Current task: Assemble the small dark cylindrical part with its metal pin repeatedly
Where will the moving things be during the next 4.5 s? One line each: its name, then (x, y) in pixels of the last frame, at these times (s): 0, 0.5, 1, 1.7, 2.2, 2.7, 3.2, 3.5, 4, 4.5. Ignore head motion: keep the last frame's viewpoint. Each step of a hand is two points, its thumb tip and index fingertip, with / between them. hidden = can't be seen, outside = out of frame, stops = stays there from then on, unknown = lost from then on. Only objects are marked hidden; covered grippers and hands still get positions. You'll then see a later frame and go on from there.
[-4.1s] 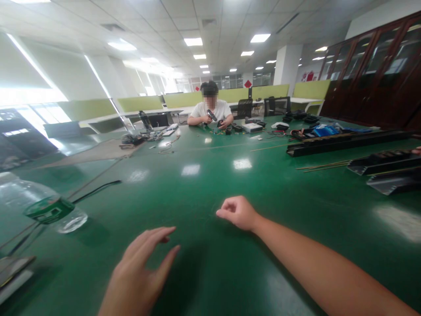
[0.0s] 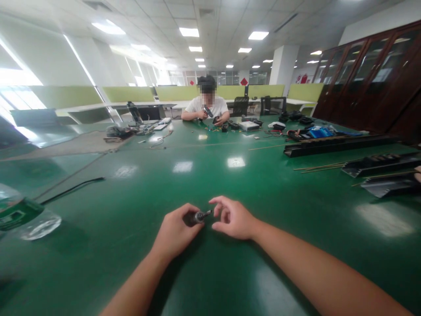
small dark cylindrical part with metal pin: (197, 217) (204, 222) (205, 223) (205, 223) (205, 222) (205, 223) (204, 223) (204, 223) (203, 222) (200, 221)
left hand: (202, 221)/(201, 217) (208, 227)/(208, 219) (210, 228)/(210, 219) (209, 229)/(210, 219) (209, 229)/(209, 219) (208, 229)/(209, 219) (208, 228)/(209, 218) (208, 229)/(209, 218) (207, 228)/(208, 217) (204, 227)/(205, 217)
right hand: (213, 230)/(210, 204) (216, 230)/(211, 214) (215, 228)/(214, 223) (215, 227)/(214, 224) (215, 227)/(214, 224) stops

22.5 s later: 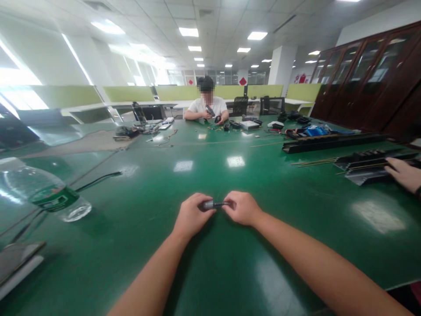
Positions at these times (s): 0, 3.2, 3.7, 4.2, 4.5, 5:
small dark cylindrical part with metal pin: hidden hidden hidden (185, 212) (214, 210) (215, 213)
right hand: (225, 207)/(225, 206) (222, 221)/(223, 219) (222, 222)/(222, 219) (223, 222)/(222, 216) (226, 216)/(222, 205) (224, 221)/(221, 210)

